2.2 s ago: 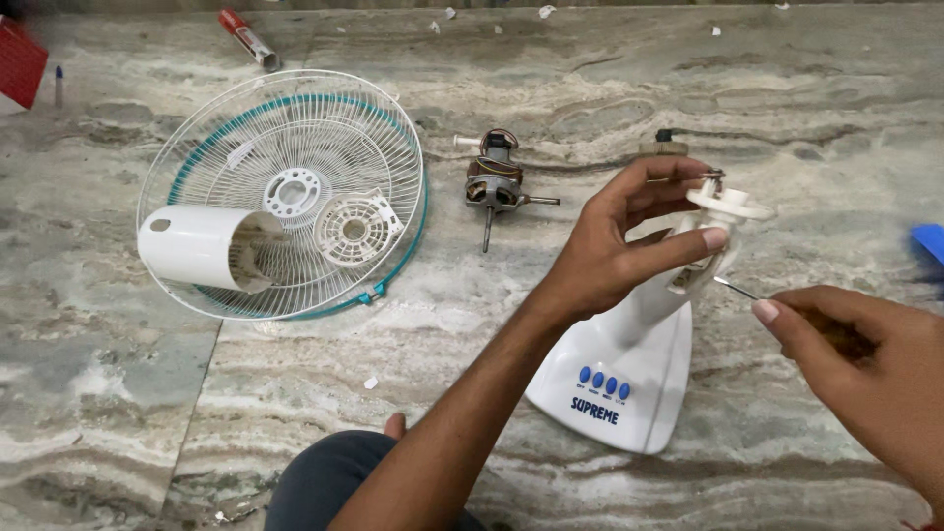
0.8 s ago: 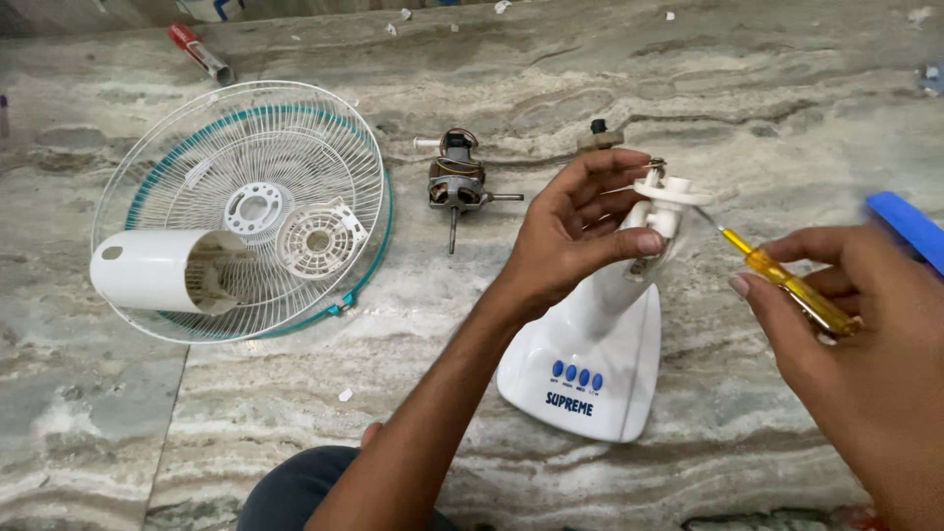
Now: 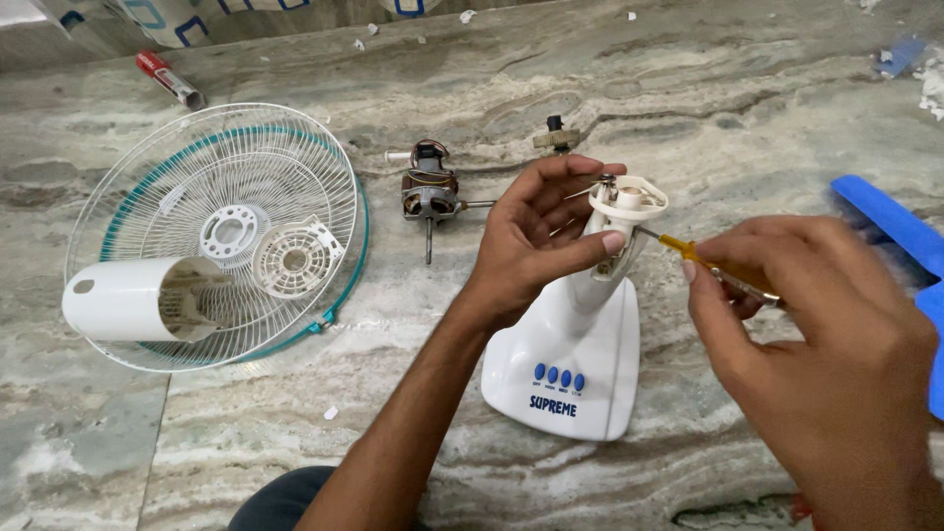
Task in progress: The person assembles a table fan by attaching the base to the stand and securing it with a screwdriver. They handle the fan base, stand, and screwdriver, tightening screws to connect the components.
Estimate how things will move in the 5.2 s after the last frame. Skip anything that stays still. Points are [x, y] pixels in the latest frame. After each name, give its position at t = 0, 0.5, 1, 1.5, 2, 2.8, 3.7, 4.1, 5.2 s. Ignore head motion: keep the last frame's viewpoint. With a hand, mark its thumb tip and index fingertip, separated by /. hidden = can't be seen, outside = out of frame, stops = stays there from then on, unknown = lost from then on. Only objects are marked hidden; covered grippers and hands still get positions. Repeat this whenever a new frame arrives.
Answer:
white fan stand with base: [578, 313] [574, 315] [568, 320] [559, 320] [545, 320] [555, 332] [563, 337] [578, 354] [613, 357]
yellow screwdriver: [711, 264] [733, 248] [716, 249] [705, 264] [707, 258] [721, 252] [826, 265] [812, 302] [758, 225]
left hand: [613, 246]/[596, 170] [612, 247]/[596, 172] [611, 248]/[593, 170] [601, 244]/[588, 168] [601, 247]/[583, 177] [611, 260]/[590, 190] [616, 254]/[597, 179] [641, 259]/[607, 183] [647, 278]/[603, 149]
right hand: [703, 272]/[714, 243] [706, 239]/[744, 205] [695, 247]/[726, 217] [669, 248]/[717, 212] [680, 259]/[707, 228] [681, 244]/[700, 228] [796, 252]/[820, 234] [785, 292]/[826, 277] [791, 239]/[780, 235]

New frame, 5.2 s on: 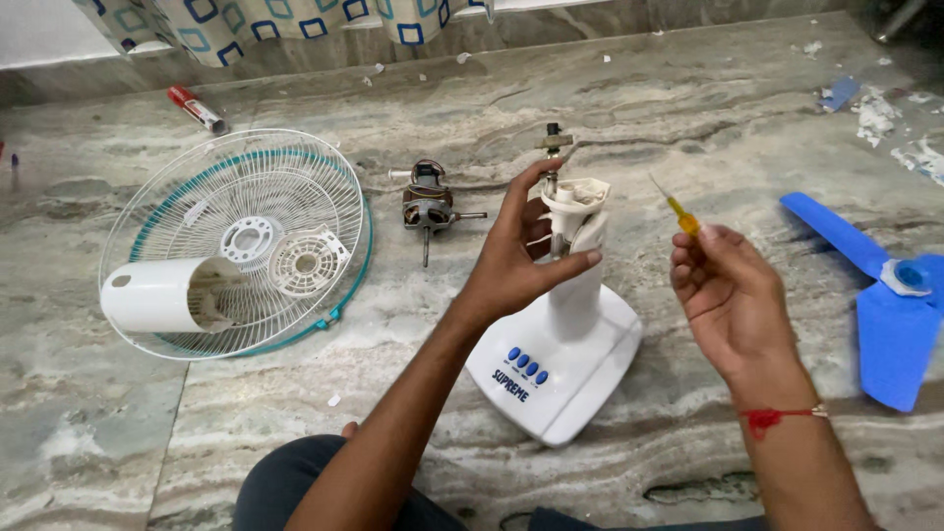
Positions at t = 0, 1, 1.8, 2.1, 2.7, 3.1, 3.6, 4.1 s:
white fan stand with base: [569, 324] [565, 345] stops
yellow screwdriver: [687, 223] [638, 264] [618, 247] [638, 256] [642, 259] [640, 252] [641, 241] [641, 241]
left hand: [594, 260]/[558, 159] [564, 242]/[519, 156] [573, 247]/[531, 158] [576, 248]/[532, 159] [574, 246]/[532, 157] [571, 245]/[530, 161] stops
right hand: [712, 233]/[704, 231] [623, 261]/[631, 242] [622, 267]/[624, 241] [651, 277]/[616, 247] [655, 264]/[676, 248] [634, 265]/[648, 244] [620, 258]/[646, 228] [654, 240]/[667, 233]

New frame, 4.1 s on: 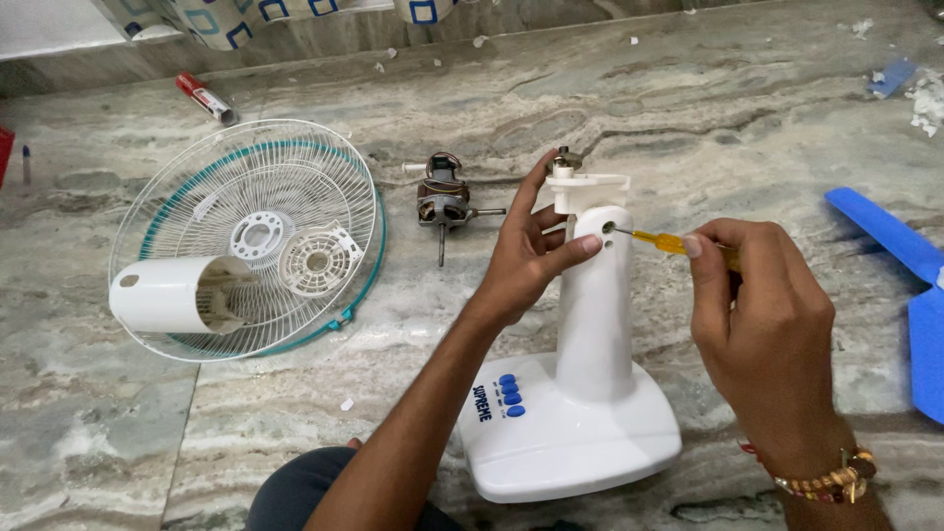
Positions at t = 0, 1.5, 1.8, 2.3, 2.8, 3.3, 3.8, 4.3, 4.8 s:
right hand: [695, 245]/[710, 236] [670, 256]/[708, 229] [675, 267]/[697, 261] [665, 267]/[696, 236] [694, 263]/[727, 237] [671, 259]/[694, 210] [690, 258]/[736, 220] [698, 254]/[715, 241] [710, 251]/[738, 241]

